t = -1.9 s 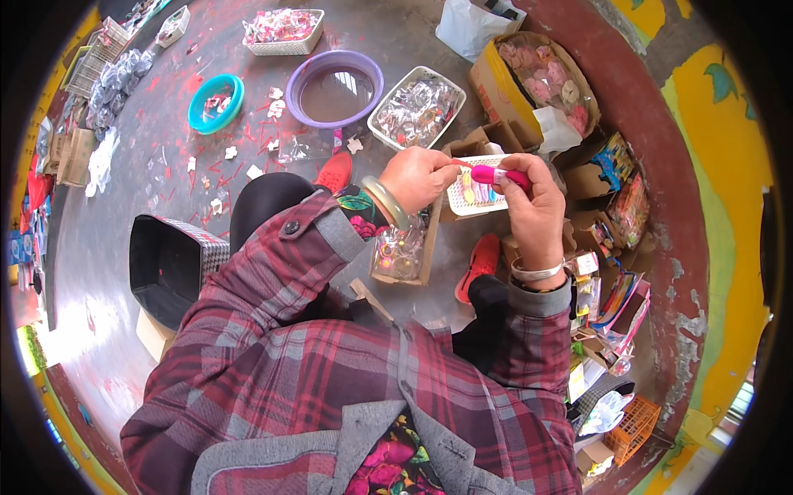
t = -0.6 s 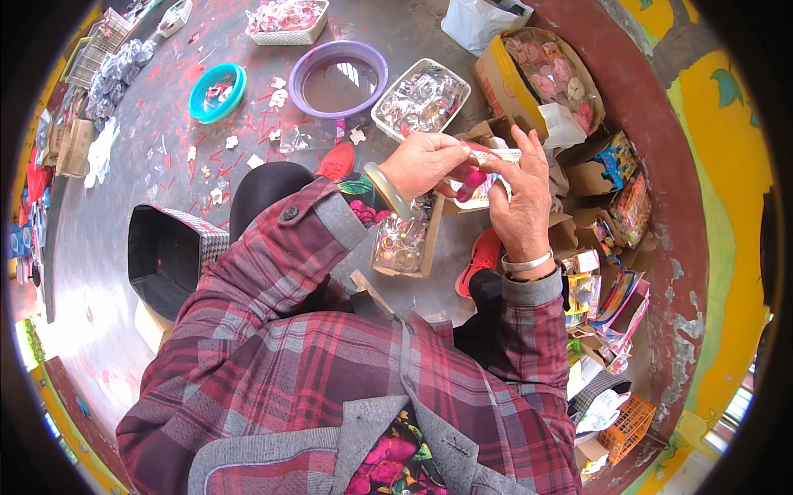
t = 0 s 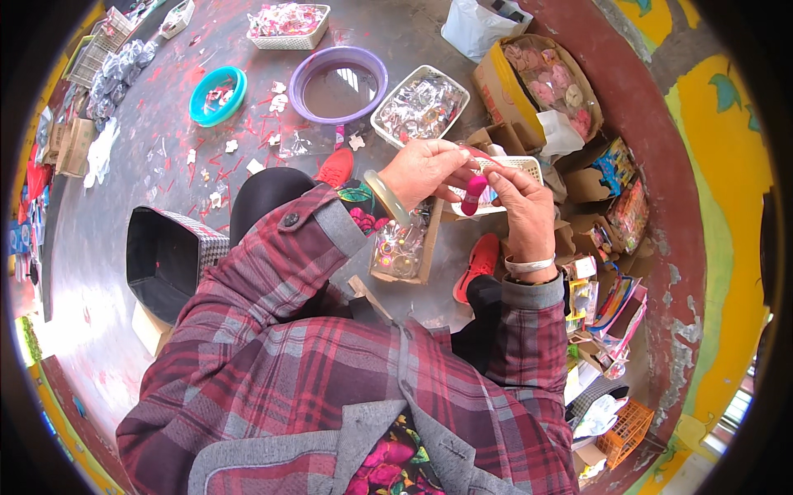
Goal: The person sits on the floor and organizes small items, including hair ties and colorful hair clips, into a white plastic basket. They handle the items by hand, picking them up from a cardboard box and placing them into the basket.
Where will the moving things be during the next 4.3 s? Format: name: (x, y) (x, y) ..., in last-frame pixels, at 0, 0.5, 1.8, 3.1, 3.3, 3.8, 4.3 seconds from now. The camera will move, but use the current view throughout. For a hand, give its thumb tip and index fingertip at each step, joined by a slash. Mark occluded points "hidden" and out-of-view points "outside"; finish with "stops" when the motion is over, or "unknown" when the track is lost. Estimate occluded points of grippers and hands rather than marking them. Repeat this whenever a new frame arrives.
pink hair tie bundle: (473, 194) (473, 202) (456, 167) (446, 179) (443, 181) (460, 193) hidden
small clear plastic bag: (473, 188) (473, 196) (454, 151) (450, 171) (448, 171) (463, 186) hidden
thin red seal strip: (481, 153) (482, 154) (455, 112) (466, 137) (470, 141) (473, 166) hidden
left hand: (468, 152)/(480, 164) (470, 170)/(477, 169) (446, 136)/(459, 141) (446, 140)/(463, 142) (448, 140)/(464, 143) (468, 173)/(481, 174) (469, 190)/(477, 178)
right hand: (495, 176)/(488, 170) (500, 170)/(489, 167) (470, 181)/(464, 181) (460, 211)/(458, 219) (468, 214)/(464, 216) (484, 178)/(484, 166) (483, 184)/(481, 177)

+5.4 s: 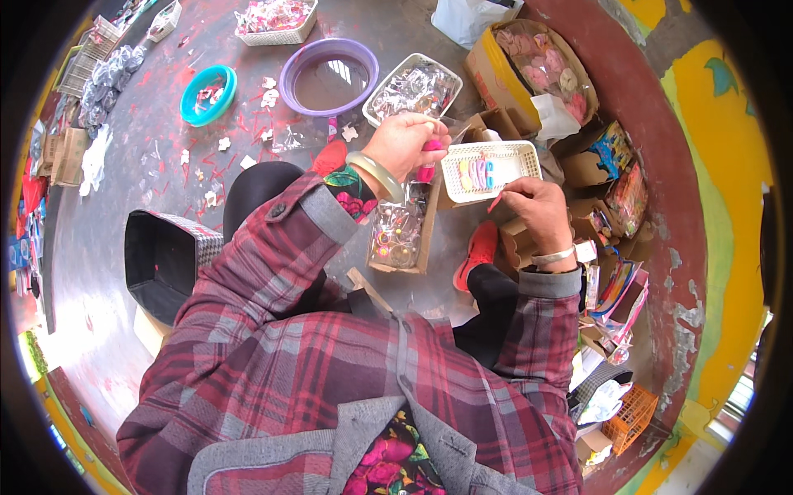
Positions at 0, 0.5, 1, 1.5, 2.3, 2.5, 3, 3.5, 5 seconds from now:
pink hair tie bundle: (429, 158) (432, 162) (432, 165) (433, 165) (439, 170) (440, 170) (461, 184) (470, 173) (468, 210)
small clear plastic bag: (429, 158) (432, 162) (432, 165) (433, 165) (439, 170) (440, 170) (464, 180) (476, 172) (470, 203)
thin red seal strip: (496, 200) (480, 226) (482, 219) (493, 217) hidden hidden hidden hidden hidden
left hand: (433, 127)/(448, 130) (437, 129)/(452, 134) (440, 128)/(454, 134) (441, 128)/(455, 134) (445, 134)/(458, 140) (447, 137)/(460, 144) (461, 147)/(479, 153) (467, 157)/(477, 161) (471, 152)/(481, 164)
right hand: (511, 196)/(506, 193) (487, 222)/(478, 220) (481, 234)/(475, 207) (509, 214)/(502, 216) (594, 209)/(593, 204) (606, 195)/(599, 188) (498, 174)/(497, 159) (499, 169)/(495, 165) (500, 181)/(494, 176)

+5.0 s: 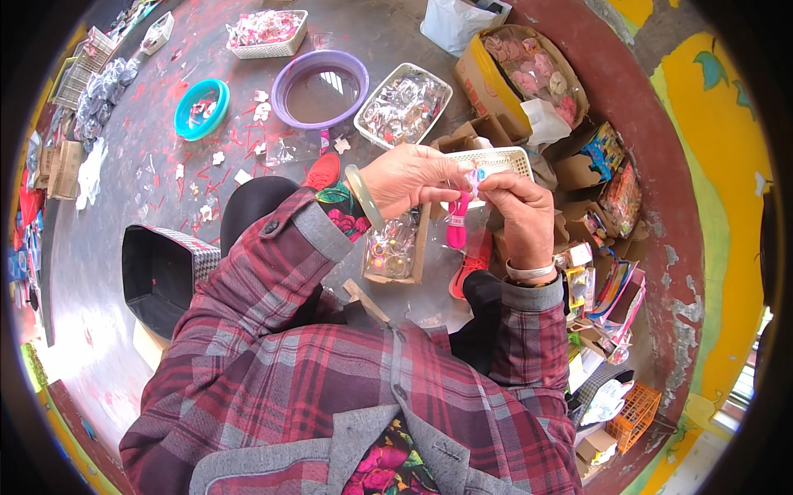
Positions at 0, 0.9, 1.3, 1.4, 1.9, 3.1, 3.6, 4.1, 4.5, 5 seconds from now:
pink hair tie bundle: (457, 220) (454, 204) (453, 208) (453, 211) (458, 215) (442, 202) (444, 200) (432, 205) (390, 245) (375, 250)
small clear plastic bag: (460, 213) (457, 200) (458, 203) (458, 205) (464, 208) (439, 197) (443, 197) (431, 203) (389, 242) (377, 248)
left hand: (458, 163)/(469, 174) (460, 175)/(468, 177) (461, 172)/(468, 177) (460, 172)/(468, 176) (458, 172)/(457, 182) (435, 153)/(441, 163) (436, 145)/(442, 154) (400, 99)/(417, 117) (402, 95)/(420, 115) (388, 89)/(401, 110)
right hand: (488, 190)/(482, 185) (479, 180)/(476, 171) (488, 183)/(486, 180) (488, 183)/(487, 182) (496, 178)/(495, 184) (461, 212)/(455, 211) (463, 208)/(457, 209) (447, 213)/(447, 219) (395, 254)/(397, 260) (408, 233)/(416, 243)

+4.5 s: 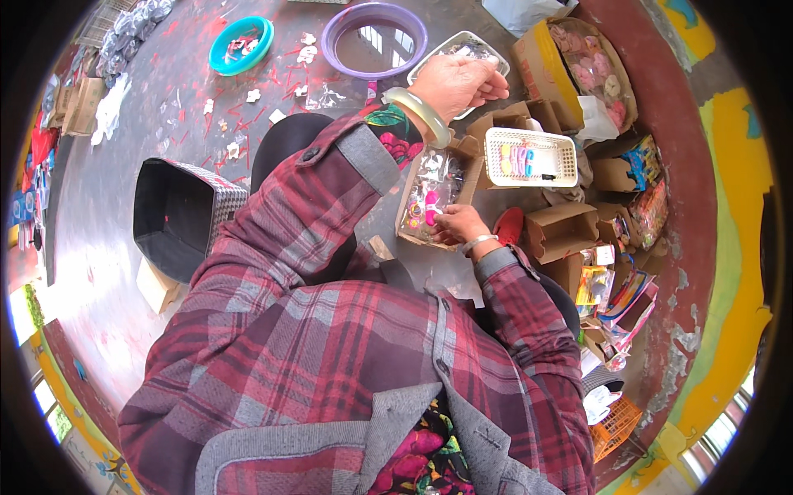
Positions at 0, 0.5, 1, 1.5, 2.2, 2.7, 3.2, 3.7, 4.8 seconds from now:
pink hair tie bundle: (431, 208) (415, 211) stops
left hand: (495, 60)/(504, 84) (481, 50)/(488, 74) (469, 43)/(470, 70) (485, 79)/(489, 104) (487, 86)/(484, 110) (492, 89)/(487, 113) (491, 90)/(488, 115) (495, 93)/(492, 118) (495, 97)/(499, 122)
right hand: (435, 218)/(435, 224) (453, 199)/(459, 210) (600, 184)/(597, 186) (563, 175)/(565, 176) (540, 162)/(547, 164) (535, 163)/(544, 161) (531, 164)/(539, 165) (523, 153)/(523, 155) (527, 156)/(521, 147)

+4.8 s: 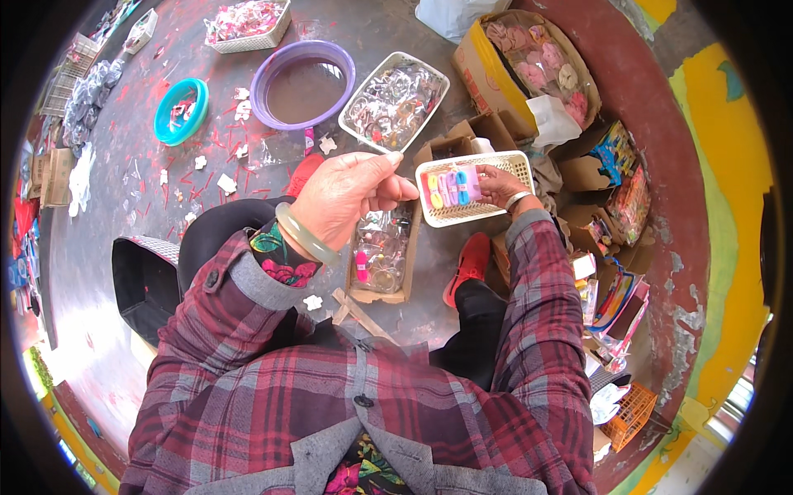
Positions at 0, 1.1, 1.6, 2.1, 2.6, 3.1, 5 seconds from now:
stack of clear bags with red strips: (471, 183) (510, 185) (499, 160) (415, 153) (371, 150) (372, 159) (388, 171)
left hand: (388, 155)/(398, 185) (400, 162)/(405, 193) (421, 149)/(438, 156) (391, 157)/(421, 159) (360, 137)/(378, 123) (354, 142)/(371, 130) (377, 156)/(394, 142)
right hand: (477, 182)/(471, 171) (522, 181)/(521, 175) (531, 178)/(529, 165) (442, 183)/(445, 160) (415, 189)/(403, 183) (494, 187)/(496, 185) (471, 268)/(463, 258)

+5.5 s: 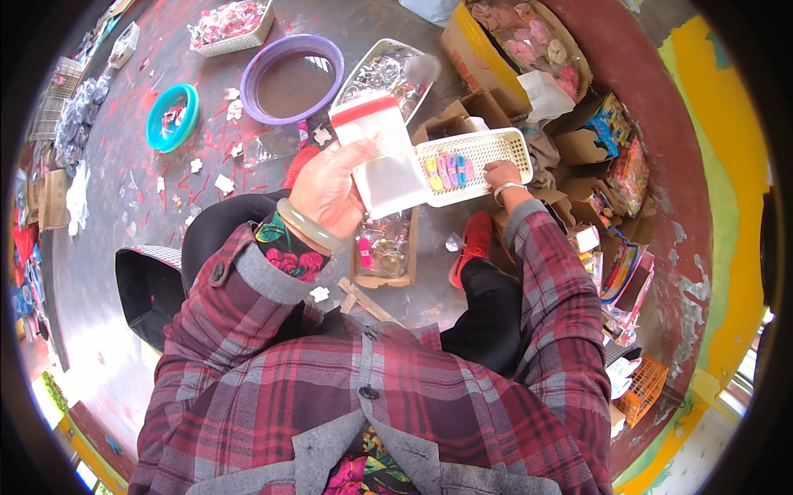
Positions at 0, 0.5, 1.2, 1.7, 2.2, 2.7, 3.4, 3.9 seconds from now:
white perforated plastic basket: (472, 166) (472, 166) (472, 166) (475, 170) (479, 170) (480, 170) (494, 199) (494, 199)
card of colorful hair clips: (449, 171) (449, 171) (440, 175) (484, 184) (479, 190) (475, 172) hidden hidden
stack of clear bags with red strips: (380, 156) (376, 153) (379, 155) (381, 155) (384, 156) (390, 154) (427, 217) (437, 167)
left hand: (369, 139)/(384, 125) (364, 138)/(381, 124) (367, 139)/(383, 128) (369, 138)/(386, 128) (374, 141)/(393, 129) (384, 137)/(401, 122) (435, 209)/(454, 192) (408, 150)/(431, 149)
right hand: (484, 174)/(484, 168) (470, 162)/(477, 166) (443, 171)/(442, 160) (490, 164)/(491, 159) (488, 192)/(484, 182) (495, 173)/(496, 178) (471, 199)/(458, 185) (481, 161)/(473, 152)

